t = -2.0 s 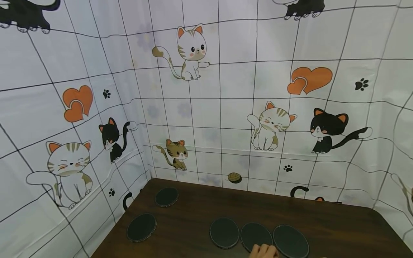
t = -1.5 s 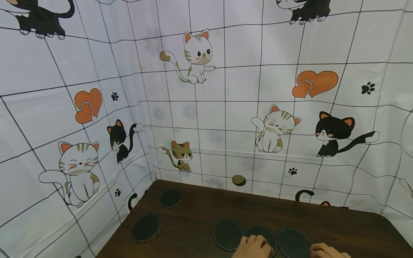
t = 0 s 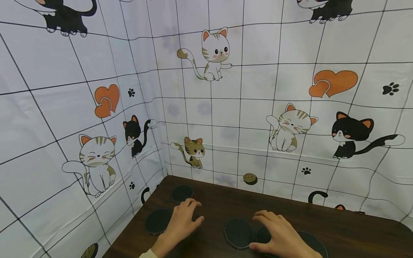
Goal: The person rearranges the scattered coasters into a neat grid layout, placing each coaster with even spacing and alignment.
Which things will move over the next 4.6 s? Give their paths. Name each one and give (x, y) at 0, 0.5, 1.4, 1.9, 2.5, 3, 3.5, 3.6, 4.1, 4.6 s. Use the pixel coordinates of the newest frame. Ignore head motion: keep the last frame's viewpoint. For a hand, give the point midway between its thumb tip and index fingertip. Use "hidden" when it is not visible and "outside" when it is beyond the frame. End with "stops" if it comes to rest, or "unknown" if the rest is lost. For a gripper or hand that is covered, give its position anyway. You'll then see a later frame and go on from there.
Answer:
dark round coaster: (158, 221) (158, 221) (158, 221) (159, 219) (160, 220) (159, 221) (163, 222) (166, 223) (179, 230) (183, 233)
left hand: (204, 212) (184, 215) (162, 221) (163, 223) (161, 227) (160, 227) (162, 225) (165, 226) (178, 230) (181, 232)
right hand: (252, 232) (236, 231) (212, 232) (213, 232) (201, 235) (190, 236) (188, 234) (189, 235) stops

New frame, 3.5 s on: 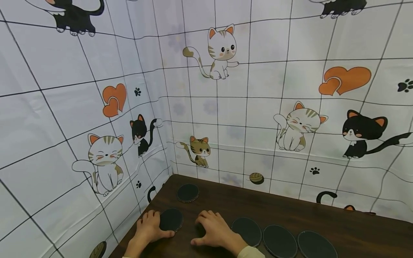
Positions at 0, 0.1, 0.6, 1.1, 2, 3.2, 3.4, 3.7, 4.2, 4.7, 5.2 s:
dark round coaster: (170, 221) (173, 222) (185, 229) (190, 232) (193, 231) outside outside outside outside stops
left hand: (169, 224) (172, 225) (184, 229) (188, 231) (190, 229) (252, 256) outside outside outside stops
right hand: (195, 233) (196, 234) (197, 234) (198, 234) (202, 233) outside outside outside outside outside outside

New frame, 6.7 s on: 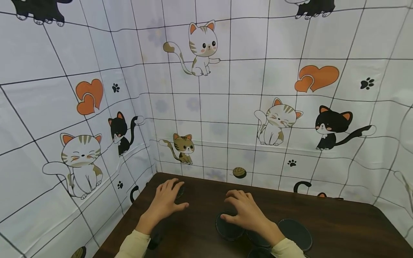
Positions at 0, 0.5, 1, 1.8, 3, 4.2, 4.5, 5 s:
dark round coaster: (175, 190) (175, 190) (175, 190) (172, 191) (184, 200) (188, 209) stops
left hand: (188, 193) (174, 196) (168, 193) (168, 194) (179, 200) (183, 207) stops
right hand: (224, 209) (205, 204) (194, 205) (196, 207) (196, 211) stops

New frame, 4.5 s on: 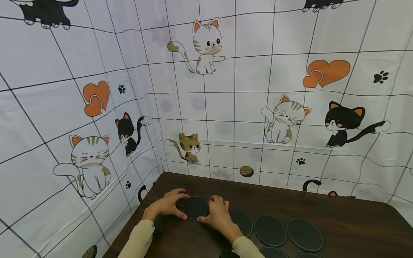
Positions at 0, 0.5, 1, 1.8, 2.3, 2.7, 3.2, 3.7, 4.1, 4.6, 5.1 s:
dark round coaster: (196, 208) (196, 208) (199, 203) (214, 207) (222, 215) (227, 222) (231, 230) (235, 237) (236, 242) (233, 248) (233, 254)
left hand: (190, 206) (191, 206) (193, 202) (208, 207) (216, 215) (220, 222) (223, 230) (227, 237) (228, 242) (225, 248) (225, 255)
right hand: (204, 213) (204, 213) (209, 208) (225, 212) (234, 220) (238, 227) (242, 236) (246, 243) (248, 247) (246, 255) outside

